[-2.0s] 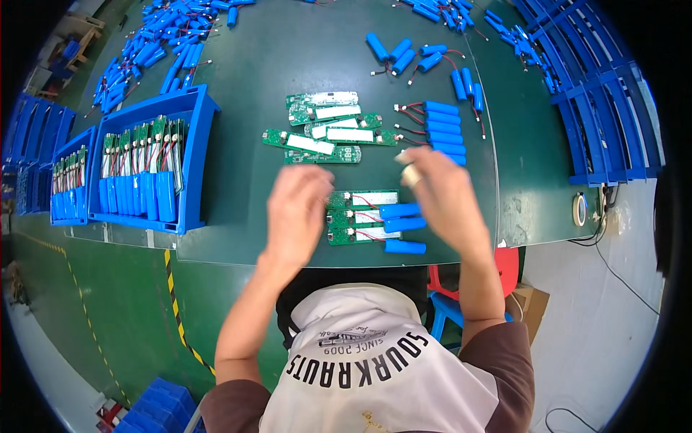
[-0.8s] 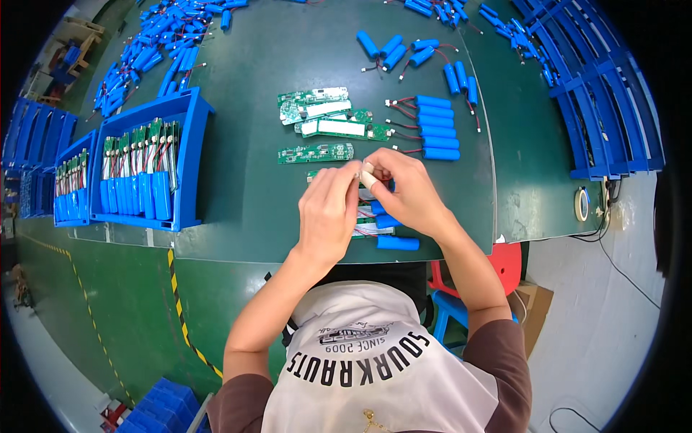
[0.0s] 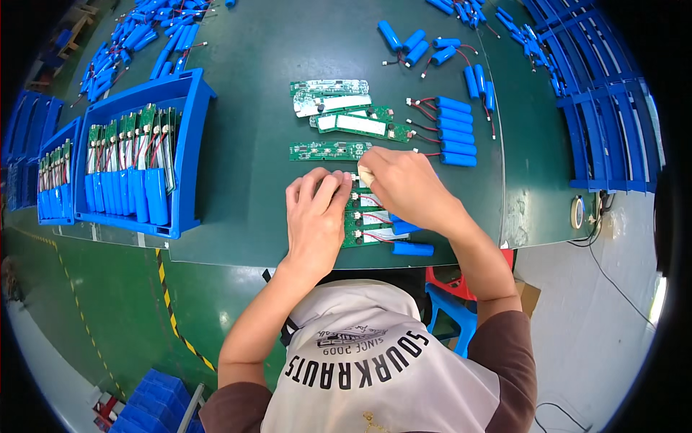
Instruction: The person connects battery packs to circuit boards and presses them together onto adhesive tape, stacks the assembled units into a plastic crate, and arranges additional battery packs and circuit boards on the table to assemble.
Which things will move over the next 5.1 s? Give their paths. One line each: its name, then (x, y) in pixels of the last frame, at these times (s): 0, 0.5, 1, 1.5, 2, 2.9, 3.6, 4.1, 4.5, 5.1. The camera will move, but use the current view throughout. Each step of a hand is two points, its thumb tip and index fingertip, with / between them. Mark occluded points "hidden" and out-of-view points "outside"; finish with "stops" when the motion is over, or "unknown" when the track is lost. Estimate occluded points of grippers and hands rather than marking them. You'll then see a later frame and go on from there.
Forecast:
green circuit board with white tape: (355, 179) (355, 179) (376, 186) stops
green circuit board with white tape: (330, 152) (330, 152) (314, 149) (373, 161) (359, 141) (381, 172) (403, 175) (403, 175) (403, 175) (364, 175)
blue battery pack with wires: (458, 160) (458, 160) (442, 162) (425, 163) hidden hidden (421, 161) (419, 166) hidden hidden
left hand: (339, 202)/(348, 178) (340, 203)/(349, 178) (348, 156)/(366, 137) (327, 155)/(328, 147) (313, 143)/(316, 137) (338, 158)/(341, 154) (382, 152)/(385, 140) (386, 152)/(386, 136) (328, 185)/(332, 171) (346, 197)/(349, 170)
right hand: (374, 176)/(371, 168) (366, 183)/(365, 173) (423, 151)/(421, 141) (407, 153)/(411, 141) (405, 152)/(403, 143) (402, 142)/(398, 130) (404, 153)/(401, 140) (399, 154)/(398, 144) (380, 151)/(379, 145) (377, 175)/(371, 165)

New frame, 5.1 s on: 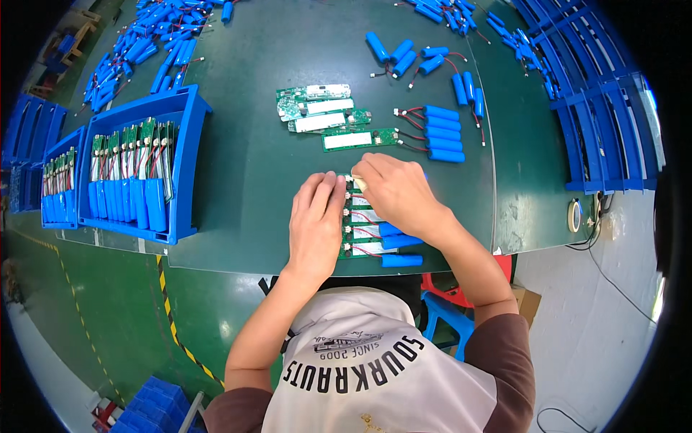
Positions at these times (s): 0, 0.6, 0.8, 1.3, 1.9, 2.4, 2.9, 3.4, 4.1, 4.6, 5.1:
green circuit board with white tape: (351, 184) (351, 183) (377, 181) (377, 181) (377, 181) (377, 181) (377, 181) (377, 181) (377, 181) hidden hidden
green circuit board with white tape: (359, 139) (359, 139) (359, 139) (362, 111) (366, 162) (366, 162) (366, 162) (366, 162) hidden hidden (356, 165)
blue battery pack with wires: (447, 156) (447, 156) (435, 150) (439, 146) (394, 162) hidden hidden hidden hidden hidden hidden
left hand: (338, 207)/(340, 180) (335, 201)/(339, 180) (342, 176)/(345, 154) (351, 108)/(349, 94) (346, 167)/(348, 148) (447, 184)/(471, 166) (540, 273)/(561, 264) (528, 259)/(550, 253) (377, 126)/(374, 112) (395, 143)/(403, 133) (336, 176)/(339, 157)
right hand: (368, 184)/(362, 175) (370, 185)/(361, 170) (423, 146)/(419, 129) (418, 131)/(419, 123) (372, 158)/(372, 150) (334, 72)/(340, 63) (324, 61)/(329, 53) (533, 78)/(504, 29) (399, 132)/(396, 128) (405, 140)/(403, 130) (370, 154)/(371, 149)

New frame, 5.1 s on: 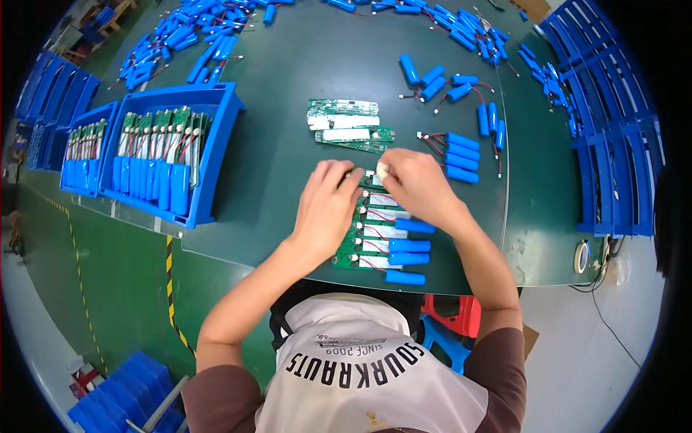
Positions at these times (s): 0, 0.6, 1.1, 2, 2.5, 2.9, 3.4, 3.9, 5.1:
green circuit board with white tape: (353, 135) (353, 135) (353, 135) (364, 126) (365, 131) (363, 137) (349, 137) (384, 154) (386, 154)
blue battery pack with wires: (463, 142) (463, 142) (463, 142) (463, 142) (463, 142) (463, 142) (463, 142) (464, 140) (493, 111)
left hand: (353, 189)/(358, 171) (357, 197)/(364, 178) (356, 190)/(361, 175) (348, 124)/(365, 116) (347, 124)/(371, 113) (352, 114)/(366, 109) (313, 133)/(312, 121) (346, 151)/(346, 144) (331, 69)/(331, 57)
right hand: (387, 171)/(389, 167) (384, 181)/(380, 173) (378, 178)/(374, 168) (392, 149)/(398, 144) (372, 146)/(377, 135) (375, 149)/(381, 141) (415, 137)/(416, 129) (426, 142)/(426, 132) (470, 118)/(469, 111)

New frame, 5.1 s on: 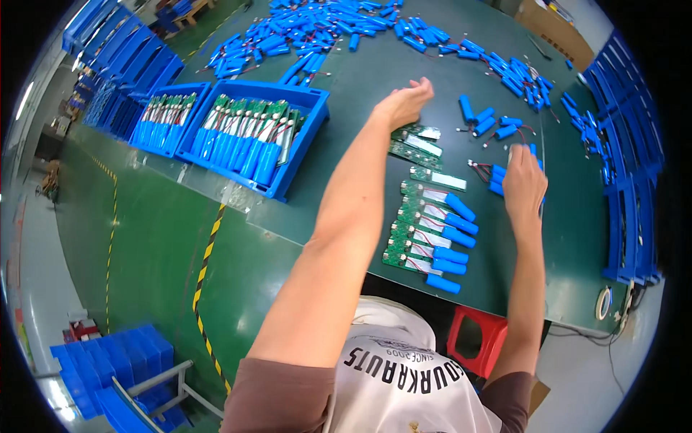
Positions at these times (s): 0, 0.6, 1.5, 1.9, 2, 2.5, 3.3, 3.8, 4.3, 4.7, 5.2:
blue battery pack with wires: (532, 150) (542, 163) (492, 100) (467, 106) (461, 105) (353, 77) (393, 116) (390, 119) (397, 123) (403, 114) (504, 175)
left hand: (401, 102)/(402, 91) (490, 171)/(500, 167) (419, 79)/(423, 61) (404, 71)/(405, 53) (398, 71)/(399, 53) (346, 89)/(343, 73) (335, 107)/(336, 88) (335, 108)/(334, 88) (348, 122)/(338, 106) (349, 123)/(340, 105) (404, 172)/(413, 165)
right hand: (513, 156)/(513, 149) (532, 155)/(539, 158) (510, 101)/(509, 102) (484, 103)/(486, 104) (476, 98)/(477, 100) (363, 57)/(364, 61) (395, 101)/(397, 104) (394, 98)/(398, 104) (396, 105)/(396, 109) (380, 103)/(385, 100) (477, 180)/(477, 179)

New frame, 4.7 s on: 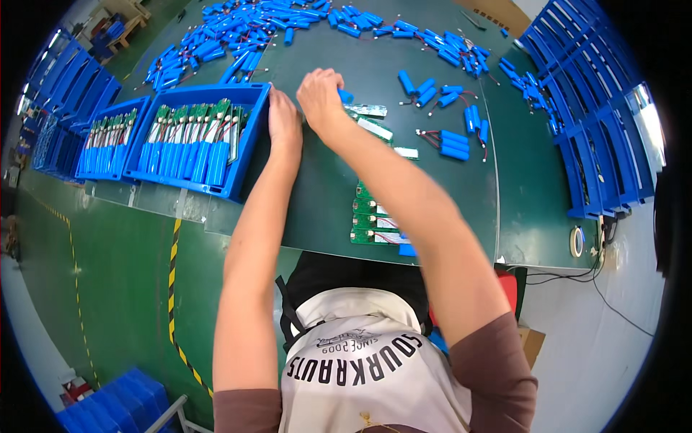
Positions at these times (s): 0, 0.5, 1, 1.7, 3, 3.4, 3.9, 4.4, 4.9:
green circuit board with white tape: (404, 153) (404, 153) (383, 154) (383, 153) (380, 158) (389, 158) stops
green circuit board with white tape: (365, 134) (365, 134) (365, 134) (365, 134) (365, 134) (365, 134) (376, 132) (379, 145) (380, 147)
blue battery pack with wires: (344, 96) (455, 138) hidden hidden (434, 165) (420, 166) stops
blue battery pack with wires: (454, 154) (454, 154) (454, 154) (454, 154) (454, 154) (452, 152) (448, 149) (444, 144) (439, 140)
left hand: (290, 114)/(279, 98) (353, 152)/(361, 144) (365, 173)/(371, 157) (375, 162)/(379, 148) (369, 176)/(376, 163) (363, 163)/(367, 155) (354, 130)/(359, 126) (364, 158)/(371, 147) (365, 163)/(375, 147)
right hand: (319, 89)/(324, 86) (427, 148)/(427, 147) (391, 160)/(393, 157) (393, 165)/(394, 156) (388, 165)/(390, 163) (423, 155)/(423, 142) (432, 147)/(431, 143) (392, 146)/(394, 142) (391, 155)/(392, 149)

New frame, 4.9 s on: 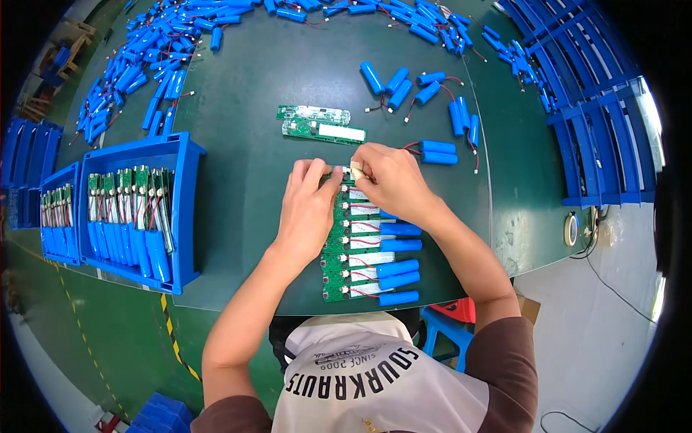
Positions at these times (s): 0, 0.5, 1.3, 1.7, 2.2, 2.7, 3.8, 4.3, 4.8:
green circuit board with white tape: (346, 174) (345, 176) (362, 175) stops
green circuit board with white tape: (327, 131) (327, 131) (336, 131) (340, 134) (367, 157) (341, 158) (344, 158) (361, 160) (361, 160)
green circuit board with white tape: hidden hidden hidden (325, 130) (325, 130) (325, 130) (325, 130) (325, 130) (359, 144)
blue battery pack with wires: (421, 168) (415, 167) (407, 190) stops
left hand: (331, 190)/(341, 170) (333, 188)/(342, 170) (305, 138)/(311, 126) (302, 133)/(307, 123) (360, 147)/(361, 138) (330, 172)/(332, 154) (336, 172)/(339, 156) (328, 154)/(332, 142) (331, 126)/(339, 119)
right hand: (361, 174)/(362, 168) (358, 175)/(358, 167) (422, 149)/(419, 134) (411, 146)/(413, 139) (381, 151)/(382, 139) (354, 155)/(356, 150) (355, 154)/(357, 154) (404, 123)/(400, 106) (387, 125)/(389, 118)

